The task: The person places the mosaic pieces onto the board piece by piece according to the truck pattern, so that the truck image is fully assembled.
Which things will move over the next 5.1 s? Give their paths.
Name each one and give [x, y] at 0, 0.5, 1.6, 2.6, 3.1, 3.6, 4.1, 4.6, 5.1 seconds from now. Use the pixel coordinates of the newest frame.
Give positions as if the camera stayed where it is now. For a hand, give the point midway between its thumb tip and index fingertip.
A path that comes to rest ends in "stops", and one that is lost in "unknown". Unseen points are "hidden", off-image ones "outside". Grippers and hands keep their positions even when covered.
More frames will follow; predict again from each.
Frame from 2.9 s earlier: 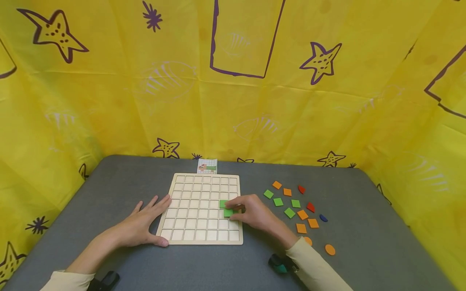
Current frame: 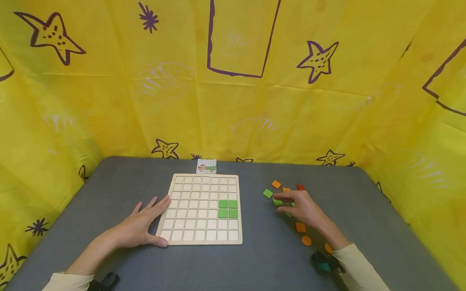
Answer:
green square tile: [289, 214] [289, 214] [285, 212] [264, 208] [250, 207] [238, 205] [228, 204] [218, 203] [215, 204]
right hand: [273, 206] [288, 209] [283, 213] [262, 210] [248, 208] [235, 207] [224, 206] [213, 206] [209, 205]

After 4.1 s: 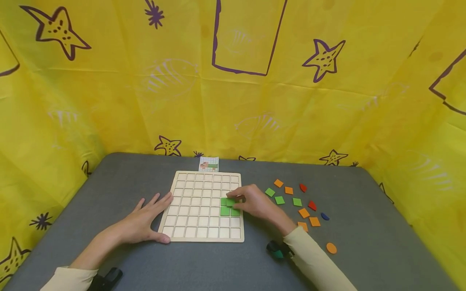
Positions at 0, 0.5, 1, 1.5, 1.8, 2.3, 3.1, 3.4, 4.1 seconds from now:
green square tile: [230, 202] [220, 201] [217, 202] stops
right hand: [226, 204] [216, 203] [212, 203] [210, 204] [211, 203] [230, 199] [256, 198] [270, 199] [293, 202]

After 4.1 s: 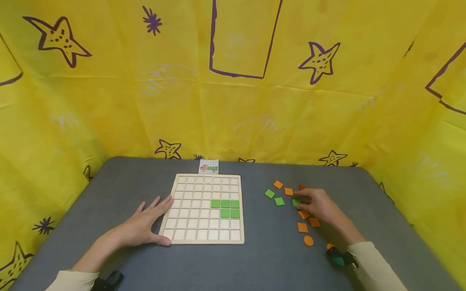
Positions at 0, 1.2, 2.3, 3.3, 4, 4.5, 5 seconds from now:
green square tile: [296, 203] [295, 200] [278, 198] [254, 194] [236, 196] [223, 198] [212, 202]
right hand: [293, 202] [294, 201] [277, 200] [252, 195] [233, 198] [219, 201] [208, 203]

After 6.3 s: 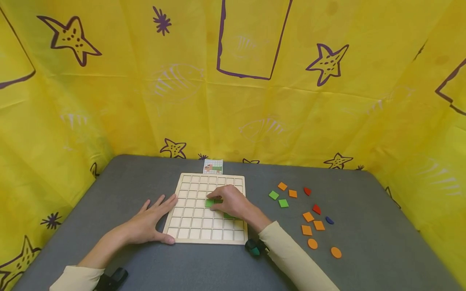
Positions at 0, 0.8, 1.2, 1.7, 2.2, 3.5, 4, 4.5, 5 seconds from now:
green square tile: [283, 203] [283, 203] [283, 203] hidden hidden [280, 203] [270, 202] [260, 203] [248, 205]
right hand: [205, 206] [219, 203] [235, 201] [255, 199] [273, 200] [276, 205] [267, 204] [258, 204] [245, 206]

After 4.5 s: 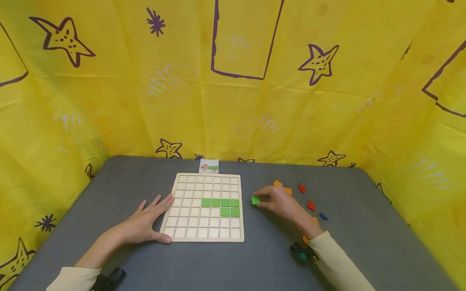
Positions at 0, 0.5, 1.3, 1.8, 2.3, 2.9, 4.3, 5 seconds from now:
green square tile: [256, 200] [243, 203] [224, 207] [216, 209] stops
right hand: [253, 202] [241, 204] [220, 208] [212, 211] [211, 213] [212, 212] [248, 199] [264, 195]

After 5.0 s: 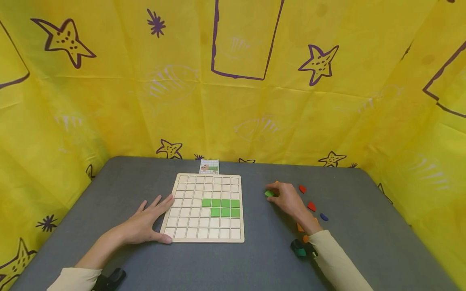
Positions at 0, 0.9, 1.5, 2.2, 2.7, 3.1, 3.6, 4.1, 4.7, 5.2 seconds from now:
green square tile: [269, 194] [262, 194] [248, 198] [228, 204] [216, 207] [210, 209] [205, 211] stops
right hand: [264, 195] [259, 195] [244, 198] [225, 204] [212, 208] [205, 211] [199, 213] [199, 213] [201, 213] [218, 208]

